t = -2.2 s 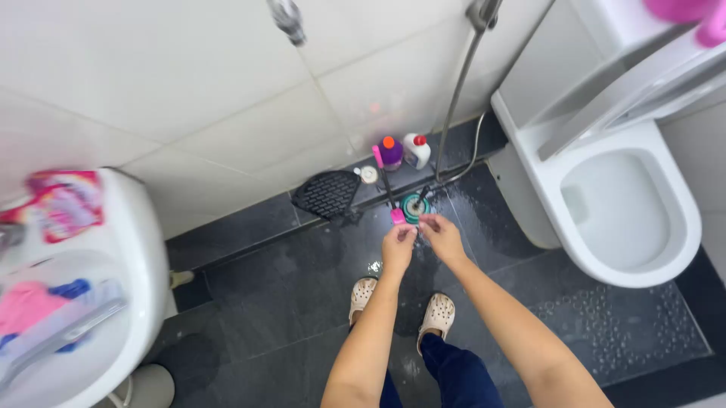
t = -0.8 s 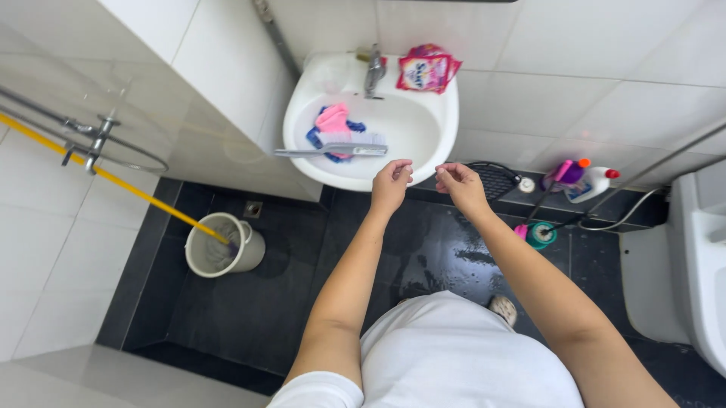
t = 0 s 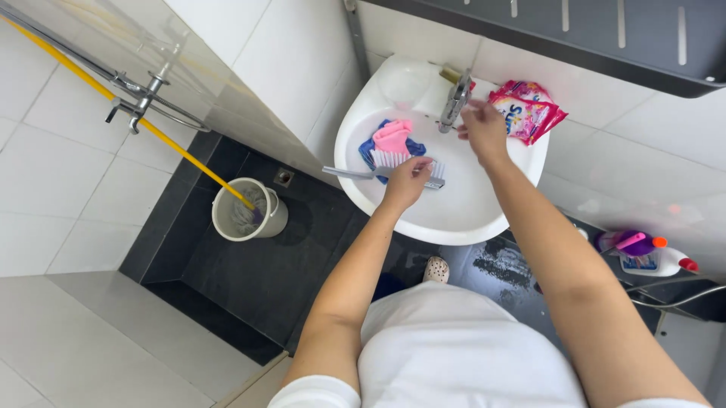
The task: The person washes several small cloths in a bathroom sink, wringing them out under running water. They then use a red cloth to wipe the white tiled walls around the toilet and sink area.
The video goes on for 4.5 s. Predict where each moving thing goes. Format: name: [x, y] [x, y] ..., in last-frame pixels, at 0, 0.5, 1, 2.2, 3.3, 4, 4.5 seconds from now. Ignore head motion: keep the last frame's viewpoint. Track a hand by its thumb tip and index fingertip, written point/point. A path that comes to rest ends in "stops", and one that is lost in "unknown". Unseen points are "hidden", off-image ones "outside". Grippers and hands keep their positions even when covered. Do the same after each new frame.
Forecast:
grey scrub brush with white bristles: [386, 169] [386, 169] [386, 169] [399, 137] [420, 145] [440, 161] [486, 139]
pink detergent packet: [526, 111] [526, 111] [526, 111] [526, 111] [526, 111] [496, 108] [520, 119]
chrome faucet lever: [463, 86] [448, 70] [458, 89] stops
left hand: [430, 169]/[430, 161] [409, 134]/[413, 133] [422, 137]/[428, 140] [365, 149]/[365, 145] [381, 135]/[389, 127] [409, 172]/[406, 163] [484, 159]/[488, 167]
right hand: [463, 110]/[465, 104] [456, 78]/[449, 78] [424, 166]/[423, 161] [422, 133]/[426, 135] [441, 165]/[452, 163] [497, 122]/[529, 100] [529, 133]/[541, 126]

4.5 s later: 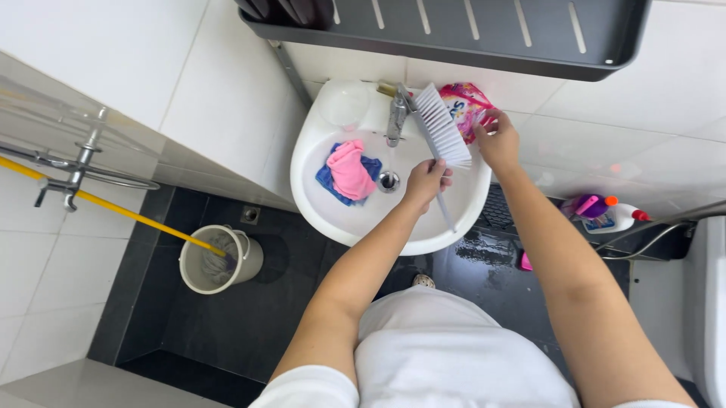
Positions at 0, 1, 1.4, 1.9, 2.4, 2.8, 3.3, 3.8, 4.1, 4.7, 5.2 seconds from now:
grey scrub brush with white bristles: [440, 138] [442, 122] stops
pink cloth: [349, 170] [349, 170] [359, 182] [379, 185] [377, 184] [380, 185] [397, 180] [402, 184] [394, 177] [385, 182] [393, 179]
blue cloth: [330, 181] [330, 181] [330, 181] [330, 181] [352, 188] [341, 184] [321, 161] stops
pink detergent packet: [467, 110] [453, 91] stops
left hand: [442, 160]/[448, 166] [389, 152]/[393, 151] [343, 167]/[343, 156] [350, 151]/[351, 150] [335, 184]/[338, 166] [327, 176]/[329, 175] [385, 184]/[380, 148] [400, 179]/[395, 166] [382, 149]/[380, 153] [380, 171]/[383, 165] [389, 136]/[399, 141]
right hand: [476, 125]/[486, 115] [399, 189]/[397, 187] [380, 151]/[376, 150] [373, 164]/[367, 171] [369, 158]/[380, 155] [387, 151]/[391, 153] [392, 153]/[388, 157] [416, 156]/[401, 158] [408, 152]/[394, 158] [376, 148]/[377, 146] [398, 112]/[401, 93]

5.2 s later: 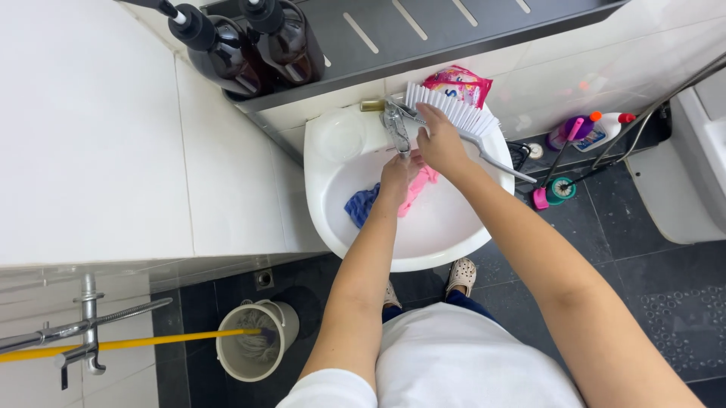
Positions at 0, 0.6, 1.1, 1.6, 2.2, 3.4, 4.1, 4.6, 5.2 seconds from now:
pink cloth: [417, 185] [414, 181] [422, 187] [421, 211] [441, 195] [430, 199] [420, 200] [431, 201] [427, 207]
chrome faucet lever: [406, 113] [395, 130] stops
left hand: [411, 151]/[422, 151] [408, 195]/[407, 193] [407, 193]/[411, 184] [425, 195]/[430, 176] [426, 167]/[424, 167] [409, 177]/[407, 174] [422, 192]/[430, 179] [412, 201]/[410, 190] [411, 191]/[421, 183]
right hand: [423, 129]/[418, 109] [436, 164]/[425, 152] [437, 173]/[439, 168] [434, 192]/[435, 184] [465, 190]/[467, 189] [456, 189]/[460, 179] [435, 195]/[439, 175] [463, 204]/[461, 185] [457, 192]/[432, 195]

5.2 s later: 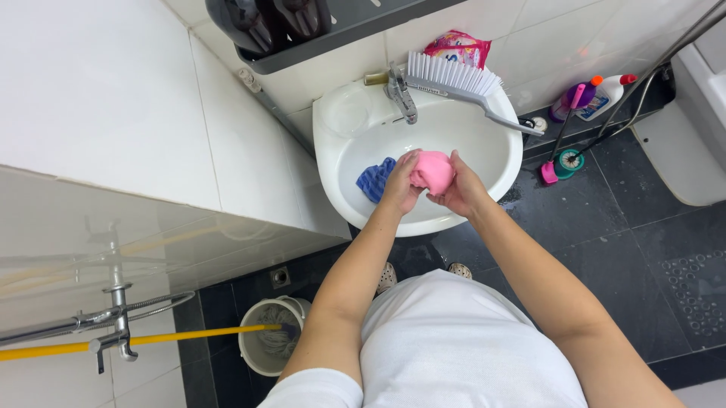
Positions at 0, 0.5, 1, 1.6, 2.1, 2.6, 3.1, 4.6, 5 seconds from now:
pink cloth: [433, 171] [433, 171] [441, 153] [427, 154] [416, 155] [376, 119] [362, 122] stops
blue cloth: [375, 180] [375, 180] [375, 180] [375, 180] [375, 180] [388, 179] [428, 157] [426, 143] [431, 143]
left hand: [416, 154]/[425, 149] [425, 155]/[424, 143] [430, 142]/[442, 145] [462, 185]/[468, 186] [416, 159]/[412, 138] [372, 121]/[351, 103] [418, 111]/[416, 104] [412, 149]/[411, 152] [404, 144]/[407, 143]
right hand: [459, 149]/[436, 158] [456, 146]/[429, 161] [434, 176]/[426, 179] [425, 209]/[414, 206] [424, 136]/[419, 131] [389, 205]/[391, 182] [441, 156]/[433, 151] [419, 139]/[425, 143] [446, 148]/[448, 149]

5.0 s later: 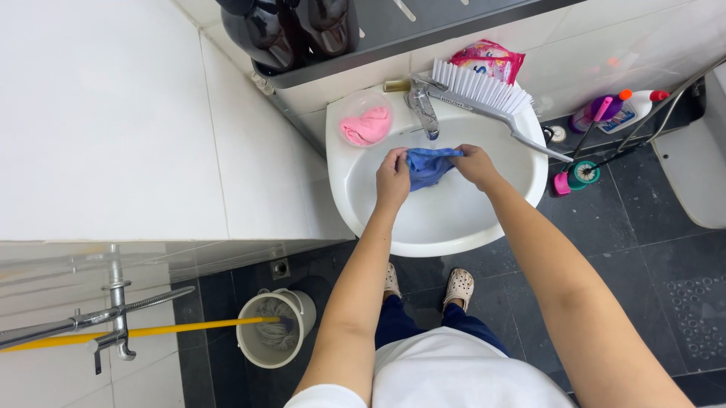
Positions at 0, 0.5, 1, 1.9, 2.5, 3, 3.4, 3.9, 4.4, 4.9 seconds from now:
blue cloth: [429, 165] [430, 176] [423, 159] [421, 168] [431, 175] [425, 175] [424, 172] [400, 150] [375, 127] [346, 116]
chrome faucet lever: [425, 85] [425, 85] [425, 85] [413, 96] [409, 78] stops
left hand: [402, 153]/[406, 151] [408, 155]/[409, 157] [425, 162]/[413, 137] [414, 166]/[416, 157] [410, 153]/[419, 149] [434, 162]/[429, 162] [390, 141]/[407, 163] [393, 146]/[397, 170] [373, 155]/[349, 126] [356, 153]/[353, 134]
right hand: [450, 156]/[451, 156] [431, 167]/[431, 151] [420, 145]/[422, 140] [430, 124]/[422, 109] [452, 157]/[436, 161] [437, 168]/[424, 161] [438, 159]/[423, 163] [412, 172]/[407, 180] [408, 118]/[375, 120] [401, 153]/[378, 152]

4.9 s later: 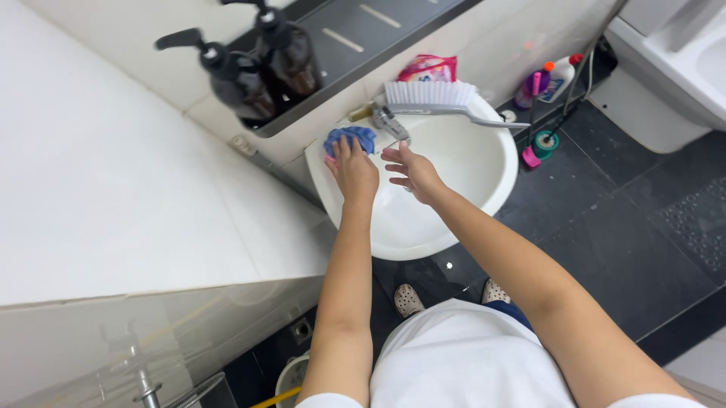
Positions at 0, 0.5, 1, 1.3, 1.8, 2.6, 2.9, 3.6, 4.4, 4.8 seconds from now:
blue cloth: [349, 141] [363, 107] [363, 107] [363, 107] hidden hidden hidden hidden hidden hidden
left hand: [366, 156]/[360, 143] [602, 135]/[607, 129] outside outside outside outside outside outside outside outside
right hand: [403, 143]/[384, 152] [609, 125]/[587, 131] outside outside outside outside outside outside outside outside

